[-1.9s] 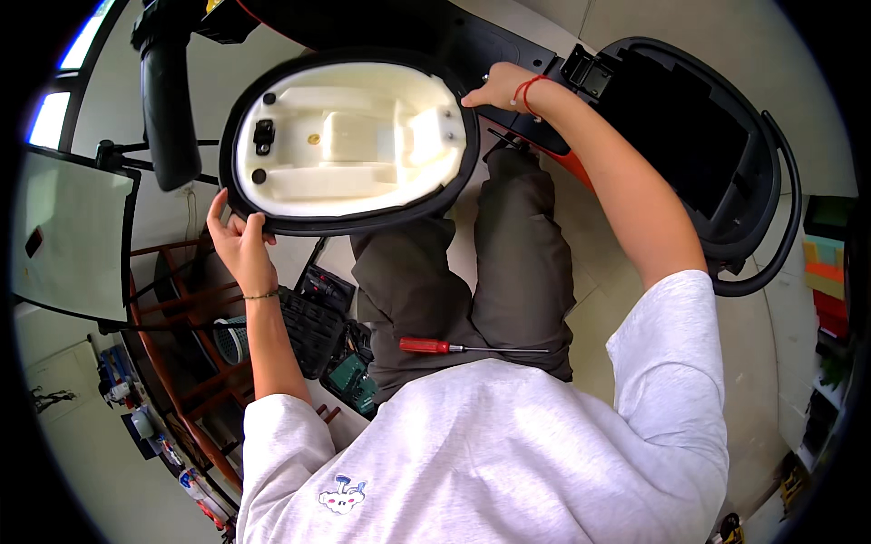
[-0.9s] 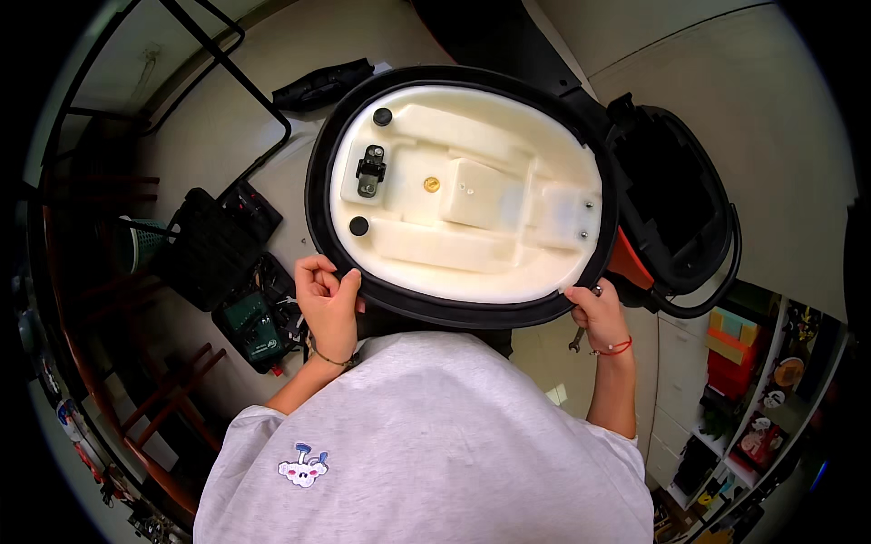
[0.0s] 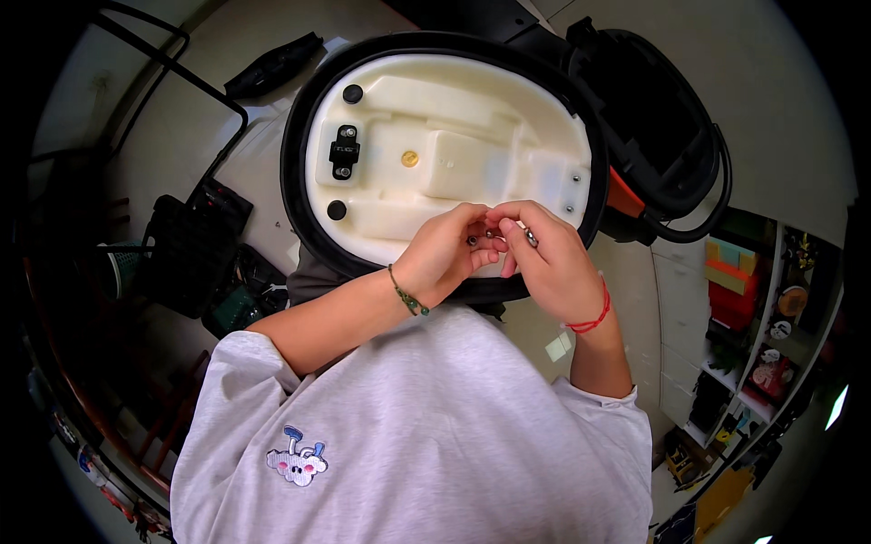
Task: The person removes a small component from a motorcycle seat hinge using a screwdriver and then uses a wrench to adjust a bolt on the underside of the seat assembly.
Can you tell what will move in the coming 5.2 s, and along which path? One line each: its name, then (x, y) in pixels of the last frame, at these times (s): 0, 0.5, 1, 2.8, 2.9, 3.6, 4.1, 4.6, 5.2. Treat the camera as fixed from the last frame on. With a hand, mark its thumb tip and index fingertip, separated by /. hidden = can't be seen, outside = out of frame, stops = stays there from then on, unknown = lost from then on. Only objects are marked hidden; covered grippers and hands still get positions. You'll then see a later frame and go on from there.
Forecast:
silver combination wrench: (532, 242) (629, 250) (597, 222) (415, 102) (414, 101) (396, 103) (382, 82) (380, 86) (392, 96)
small metal nuts: (480, 238) (488, 221) (495, 203) stops
left hand: (484, 212)/(506, 222) (508, 177)/(527, 168) (505, 153)/(524, 151) (326, 156)/(295, 108) (326, 156)/(295, 108) (323, 160)/(293, 109) (325, 160)/(295, 112) (325, 155)/(293, 110) (331, 126)/(303, 97)
right hand: (510, 224)/(496, 220) (688, 198)/(672, 209) (659, 184)/(645, 182) (440, 79)/(433, 87) (440, 79)/(432, 88) (421, 78)/(416, 84) (393, 56)/(390, 63) (388, 63)/(387, 65) (400, 68)/(414, 72)

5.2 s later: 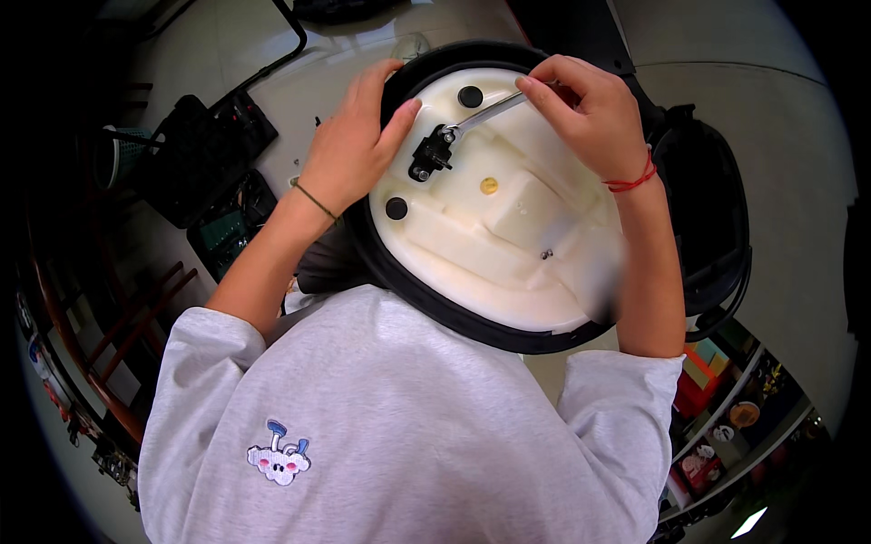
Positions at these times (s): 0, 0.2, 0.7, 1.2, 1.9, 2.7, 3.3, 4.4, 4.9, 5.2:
silver combination wrench: (502, 106) (500, 100) (515, 132) (514, 118) (506, 108) (500, 110) (501, 110) (479, 88) (411, 101) (381, 130)
left hand: (421, 105)/(400, 57) (503, 55)/(482, 41) (514, 70)/(476, 63) (514, 70)/(473, 62) (510, 65)/(470, 53) (498, 65)/(471, 56) (508, 67)/(470, 59) (492, 81)/(491, 57) (407, 61)/(399, 61) (353, 120)/(340, 117)
right hand: (528, 84)/(536, 92) (524, 66)/(536, 81) (552, 105)/(555, 127) (543, 88)/(550, 87) (549, 52)/(556, 44) (508, 52)/(513, 54) (541, 123)/(534, 48) (532, 77)/(571, 100) (537, 82)/(572, 104) (530, 77)/(566, 99)

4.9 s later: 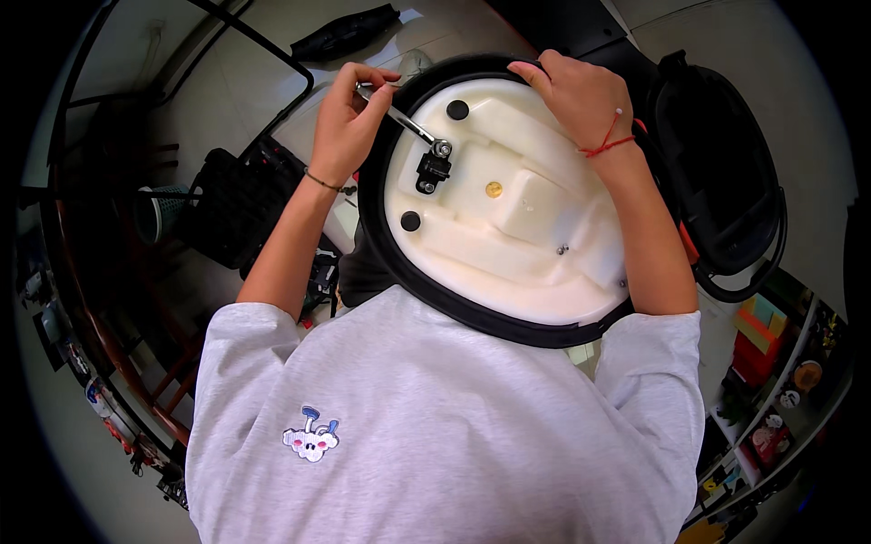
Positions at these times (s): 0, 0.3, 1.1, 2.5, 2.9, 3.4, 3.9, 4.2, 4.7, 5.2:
silver combination wrench: (404, 121) (385, 153) (419, 95) (357, 180) (373, 99) (391, 100) (401, 94) (394, 93) (372, 119) (327, 156)
left hand: (390, 86)/(384, 88) (358, 150)/(346, 150) (413, 58)/(409, 53) (323, 192)/(323, 199) (345, 68)/(334, 74) (385, 51)/(360, 54) (404, 50)/(383, 50) (394, 47)/(376, 49) (349, 82)/(331, 89) (294, 191)/(295, 203)
right hand: (515, 73)/(558, 84) (507, 71)/(551, 81) (499, 68)/(534, 76) (493, 66)/(527, 72) stops

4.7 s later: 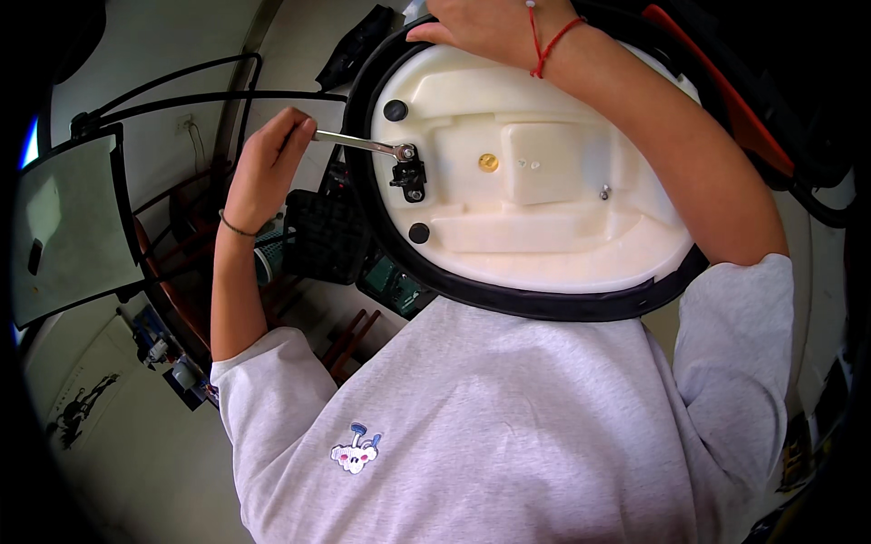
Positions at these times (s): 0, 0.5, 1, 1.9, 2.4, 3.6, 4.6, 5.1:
silver combination wrench: (352, 141) (336, 187) (330, 146) (357, 114) (351, 173) (324, 141) (376, 94) (387, 100)
left hand: (313, 125)/(307, 135) (317, 228)/(325, 235) (291, 129)/(299, 140) (329, 64)/(332, 84) (311, 180)/(319, 202) (270, 121)/(280, 123) (366, 44)/(361, 53) (389, 45)/(380, 52)

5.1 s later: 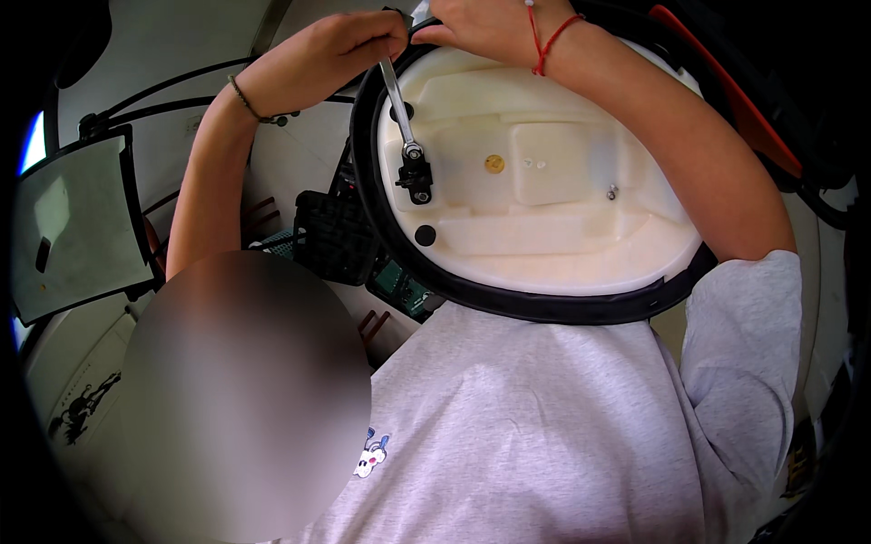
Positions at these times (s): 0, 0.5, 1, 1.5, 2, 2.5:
silver combination wrench: (397, 99) (367, 128) (379, 204) (326, 196) (362, 128) (384, 102)
left hand: (398, 44)/(389, 51) (327, 101)/(329, 104) (359, 232)/(372, 250) (273, 194)/(285, 196) (326, 103)/(322, 101) (370, 64)/(363, 66)

